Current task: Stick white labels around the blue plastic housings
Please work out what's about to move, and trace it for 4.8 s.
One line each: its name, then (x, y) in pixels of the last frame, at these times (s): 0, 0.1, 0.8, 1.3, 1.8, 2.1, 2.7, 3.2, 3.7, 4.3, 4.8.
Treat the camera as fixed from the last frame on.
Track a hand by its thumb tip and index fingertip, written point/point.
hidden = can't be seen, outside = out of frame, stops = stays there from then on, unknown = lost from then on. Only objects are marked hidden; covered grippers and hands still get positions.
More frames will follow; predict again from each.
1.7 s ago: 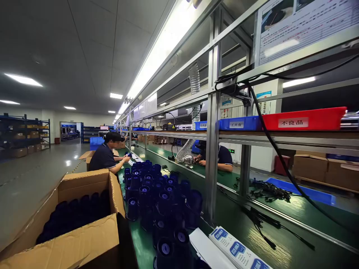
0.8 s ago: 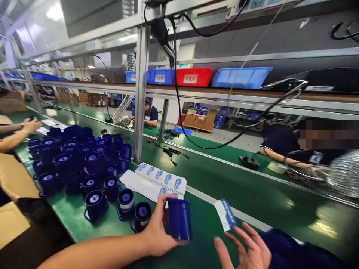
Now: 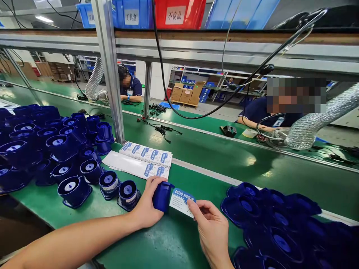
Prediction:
blue plastic housing: (163, 197) (163, 197) (164, 198) (163, 198) (163, 198) (163, 197) (163, 197) (163, 198) (163, 198) (164, 198) (169, 206)
white and blue label: (183, 202) (181, 203) (174, 206) (174, 206) (173, 206) (174, 206) (173, 206) (173, 206) (172, 205) (172, 205) (174, 209)
left hand: (159, 210)/(167, 182) (159, 211)/(168, 182) (162, 213)/(170, 184) (163, 212)/(169, 184) (163, 212)/(169, 184) (162, 211)/(169, 184) (162, 212)/(169, 184) (162, 212)/(168, 184) (162, 212)/(169, 184) (163, 212)/(169, 185) (163, 218)/(174, 192)
right hand: (189, 201)/(193, 206) (186, 202)/(190, 207) (178, 203)/(184, 211) (178, 204)/(183, 211) (178, 204)/(184, 211) (177, 204)/(183, 210) (177, 204)/(183, 210) (177, 204)/(183, 210) (176, 203)/(182, 210) (179, 199)/(185, 207) (164, 208)/(172, 192)

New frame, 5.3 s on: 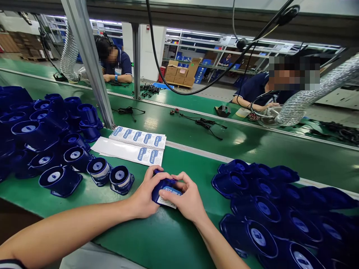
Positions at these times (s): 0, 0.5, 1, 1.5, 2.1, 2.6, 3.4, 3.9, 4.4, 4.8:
blue plastic housing: (165, 191) (161, 173) (169, 179) (165, 183) (164, 188) (165, 190) (164, 192) (162, 191) (164, 191) (163, 193)
white and blue label: (169, 197) (167, 173) (174, 179) (170, 185) (168, 191) (167, 191) (165, 194) (164, 192) (166, 191) (165, 194)
left hand: (164, 199)/(172, 179) (169, 193)/(156, 162) (170, 190)/(164, 162) (168, 193)/(164, 175) (171, 194)/(163, 177) (168, 172)/(166, 173) (164, 174)/(163, 177) (162, 172)/(163, 171) (159, 172)/(162, 172) (159, 173)/(162, 172)
right hand: (161, 193)/(173, 182) (166, 188)/(172, 167) (172, 190)/(175, 171) (170, 196)/(174, 181) (170, 191)/(173, 185) (169, 192)/(170, 184) (163, 185)/(169, 186) (159, 195)/(157, 177) (154, 201)/(161, 185) (157, 198)/(160, 186)

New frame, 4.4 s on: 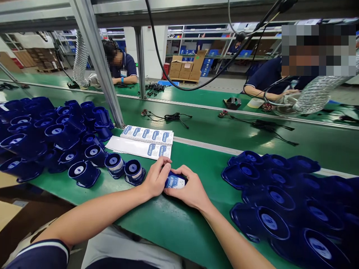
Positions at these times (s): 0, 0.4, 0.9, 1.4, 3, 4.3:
blue plastic housing: (174, 182) (173, 183) (173, 187) (176, 192) (177, 171) (148, 179)
white and blue label: (176, 182) (176, 184) (176, 188) (177, 195) (173, 173) (151, 185)
left hand: (168, 164)/(172, 164) (169, 165)/(172, 164) (171, 168)/(173, 165) (173, 175)/(177, 170) (168, 168)/(168, 154) (193, 223)/(195, 212)
right hand: (166, 190)/(171, 177) (168, 187)/(170, 177) (166, 190)/(170, 179) (171, 186)/(176, 184) (186, 175)/(184, 155) (155, 152)/(153, 144)

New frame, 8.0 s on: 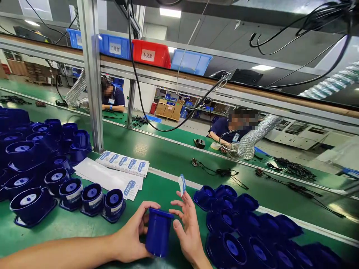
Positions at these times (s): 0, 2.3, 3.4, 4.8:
blue plastic housing: (159, 232) hidden (149, 212) (149, 213)
white and blue label: (182, 185) (182, 206) (161, 219) (160, 220)
right hand: (177, 217)/(184, 194) (190, 212)/(187, 212) (166, 218)/(170, 229) (164, 218)/(169, 228)

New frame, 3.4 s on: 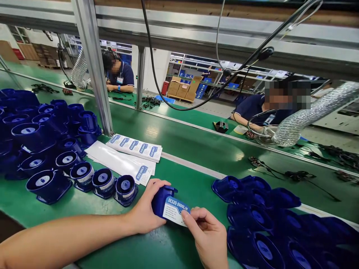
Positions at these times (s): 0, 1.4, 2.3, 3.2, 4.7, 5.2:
right hand: (183, 212)/(189, 224) (181, 211)/(187, 221) (185, 213)/(191, 223) (180, 211)/(186, 222) (180, 211)/(186, 221) (178, 211)/(182, 220)

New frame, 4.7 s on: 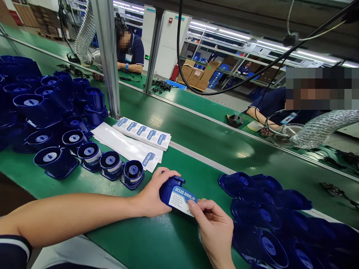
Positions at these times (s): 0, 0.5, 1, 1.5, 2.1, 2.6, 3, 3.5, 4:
blue plastic housing: (171, 191) (171, 191) (175, 198) (179, 202) (178, 187) (183, 191) (182, 194) (183, 199) (183, 201)
white and blue label: (183, 200) (180, 199) (184, 205) (185, 208) (185, 192) (193, 193) (187, 196) (189, 199) (189, 203)
left hand: (171, 207)/(181, 177) (171, 207)/(181, 177) (175, 210)/(187, 185) (175, 212)/(189, 189) (183, 208)/(176, 172) (178, 205)/(180, 171) (177, 203)/(186, 177) (182, 208)/(182, 193) (184, 212)/(186, 192)
right hand: (190, 202)/(195, 211) (187, 201)/(192, 210) (186, 197)/(194, 181) (170, 212)/(185, 186) (188, 205)/(190, 178) (187, 209)/(186, 183) (181, 208)/(182, 186) (182, 211)/(181, 192) (188, 217)/(183, 191)

